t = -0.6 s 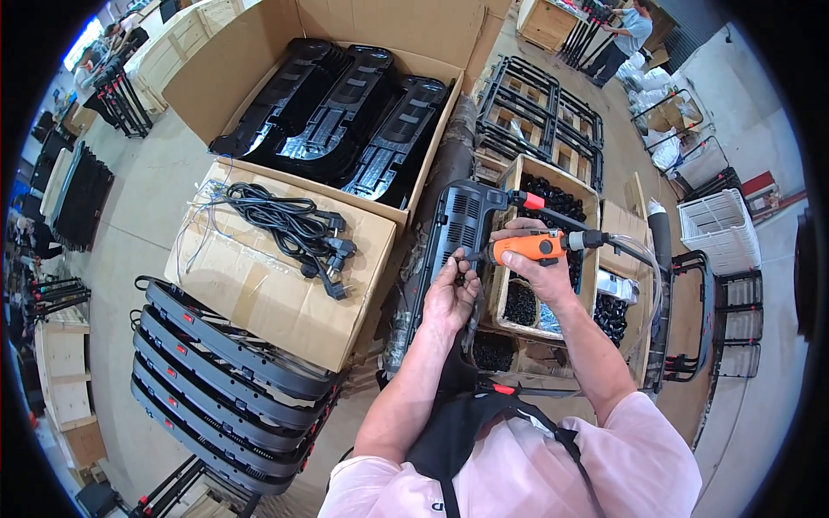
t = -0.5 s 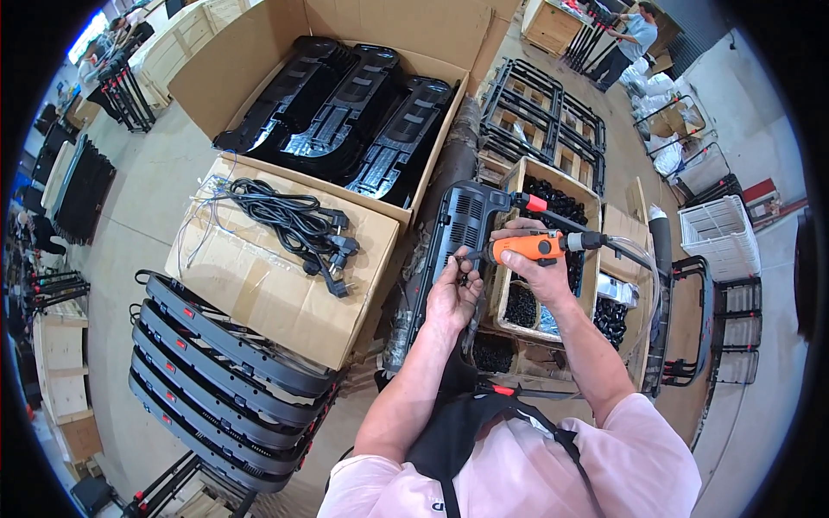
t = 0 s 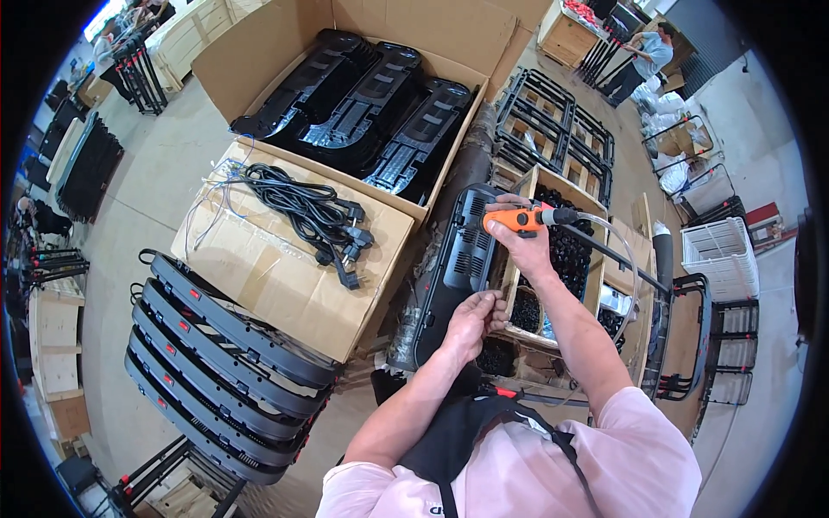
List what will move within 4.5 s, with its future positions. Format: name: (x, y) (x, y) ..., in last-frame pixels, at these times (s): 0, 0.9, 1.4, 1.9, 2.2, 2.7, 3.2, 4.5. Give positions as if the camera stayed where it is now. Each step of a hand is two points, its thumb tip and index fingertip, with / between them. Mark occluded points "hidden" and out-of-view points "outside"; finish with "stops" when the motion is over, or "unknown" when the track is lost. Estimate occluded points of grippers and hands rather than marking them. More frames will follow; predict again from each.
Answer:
orange pneumatic screwdriver: (518, 220) (504, 210) (533, 319) (518, 326) (493, 317) (479, 312) (485, 314) (481, 340)
left hand: (490, 295)/(500, 296) (480, 312)/(491, 312) (444, 305)/(459, 303) (446, 317)/(464, 314) (452, 332)/(467, 336) (451, 335)/(464, 335) (441, 331)/(455, 332) (433, 328)/(445, 320)
right hand: (491, 225)/(500, 201) (480, 221)/(486, 199) (509, 324)/(516, 293) (490, 330)/(499, 297) (471, 321)/(479, 290) (457, 321)/(460, 292) (462, 323)/(467, 291) (459, 344)/(464, 313)

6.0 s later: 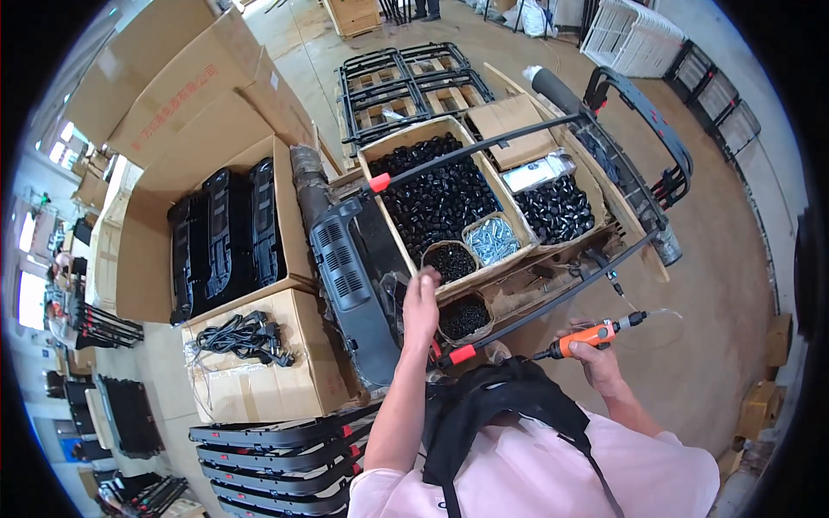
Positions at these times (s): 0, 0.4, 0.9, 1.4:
orange pneumatic screwdriver: (587, 339) (550, 304) (515, 295) (515, 295)
left hand: (429, 279)/(433, 273) (488, 321)/(472, 339) (482, 322)/(470, 343) (482, 316)/(471, 331)
right hand: (574, 349)/(573, 325) (548, 301)/(544, 304) (529, 324)/(527, 333) (455, 161)/(451, 148)

